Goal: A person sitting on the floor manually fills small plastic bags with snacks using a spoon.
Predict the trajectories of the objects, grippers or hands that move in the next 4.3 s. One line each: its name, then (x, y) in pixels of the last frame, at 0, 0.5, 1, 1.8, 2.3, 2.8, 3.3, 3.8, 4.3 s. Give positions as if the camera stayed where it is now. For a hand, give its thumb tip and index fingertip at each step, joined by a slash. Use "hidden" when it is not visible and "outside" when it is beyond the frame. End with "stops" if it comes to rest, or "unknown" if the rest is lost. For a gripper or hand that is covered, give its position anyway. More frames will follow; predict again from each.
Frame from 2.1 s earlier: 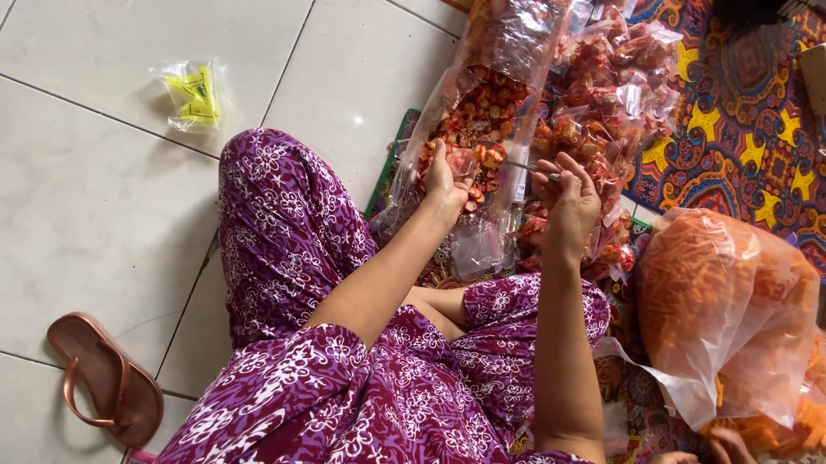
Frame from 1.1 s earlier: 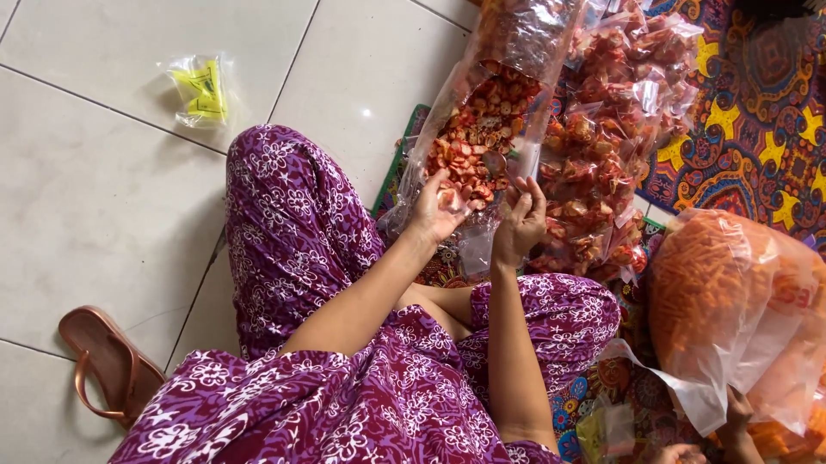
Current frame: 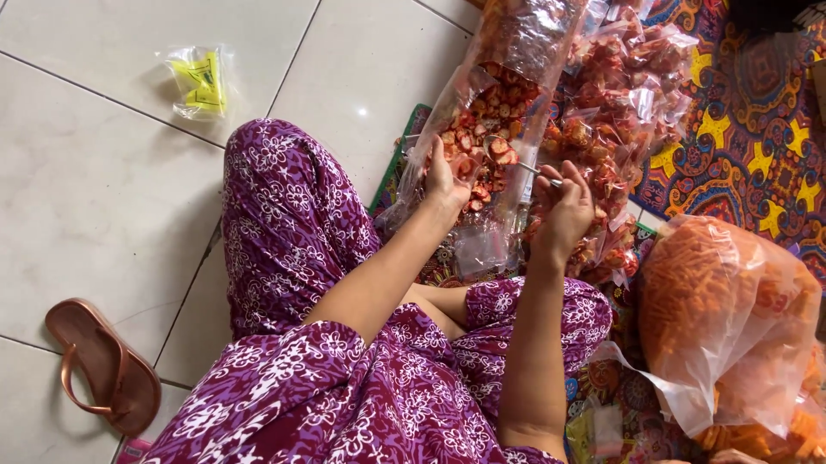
metal spoon: (520, 165) (505, 179) (493, 188) (479, 200) stops
small clear bag of red chips: (462, 168) (471, 187) (469, 165) (476, 174) (484, 169) (497, 167) (487, 194) (474, 210) (454, 218)
left hand: (431, 137)/(450, 159) (433, 146)/(471, 159) (448, 140)/(461, 149) (470, 147)/(474, 153) (473, 159)/(471, 139) (501, 147)/(497, 153) (482, 174)/(476, 176) (470, 164)/(476, 170) (464, 190)/(465, 189)
right hand: (567, 184)/(570, 166) (539, 177)/(536, 157) (483, 237)/(484, 218) (485, 170)/(483, 171) (492, 167)/(497, 165) (506, 155)/(521, 127) (527, 178)/(497, 173) (462, 197)/(479, 181) (471, 228)/(465, 235)

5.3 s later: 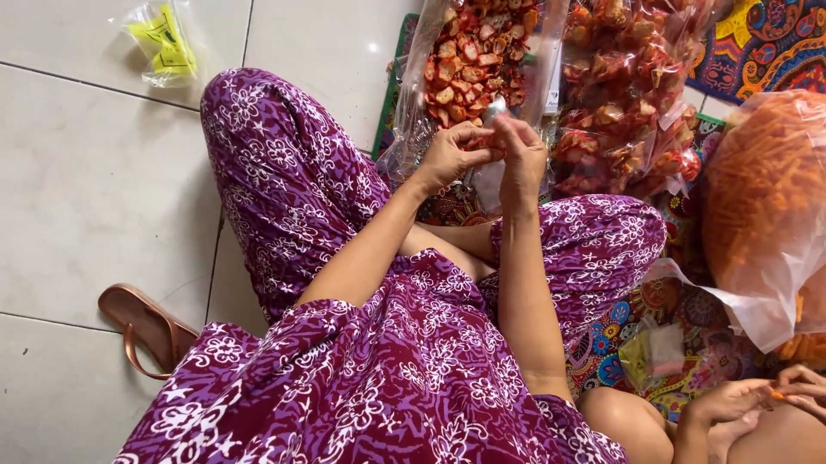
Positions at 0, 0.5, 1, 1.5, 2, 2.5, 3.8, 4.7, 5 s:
left hand: (504, 156)/(502, 131) (499, 144)/(494, 124) (485, 118)/(480, 117) (490, 119)/(487, 118) (494, 122)/(490, 122) (498, 128)/(492, 122) (478, 117)/(478, 119) (469, 119)/(471, 123) (466, 120)/(469, 123)
right hand: (497, 118)/(498, 117) (544, 103)/(514, 94) (504, 126)/(498, 120) (499, 128)/(499, 125) (500, 125)/(498, 124) (501, 130)/(497, 130) (485, 125)/(487, 126) (490, 127)/(489, 127) (507, 125)/(496, 121)

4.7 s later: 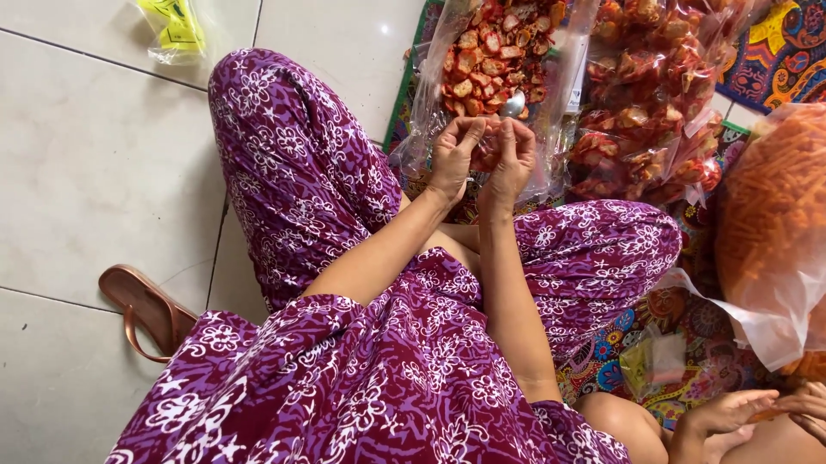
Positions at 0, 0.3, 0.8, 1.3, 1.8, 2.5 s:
small clear bag of red chips: (485, 144) (491, 143) (490, 147) (491, 166) (612, 151) hidden
left hand: (486, 114)/(487, 117) (482, 113)/(485, 117) (482, 113)/(487, 117) (506, 131)/(505, 133) (502, 124)/(510, 131) (498, 121)/(501, 121)
right hand: (507, 123)/(505, 122) (525, 122)/(513, 117) (525, 122)/(502, 124) (502, 143)/(499, 149) (645, 164)/(633, 169) (666, 148)/(665, 150)

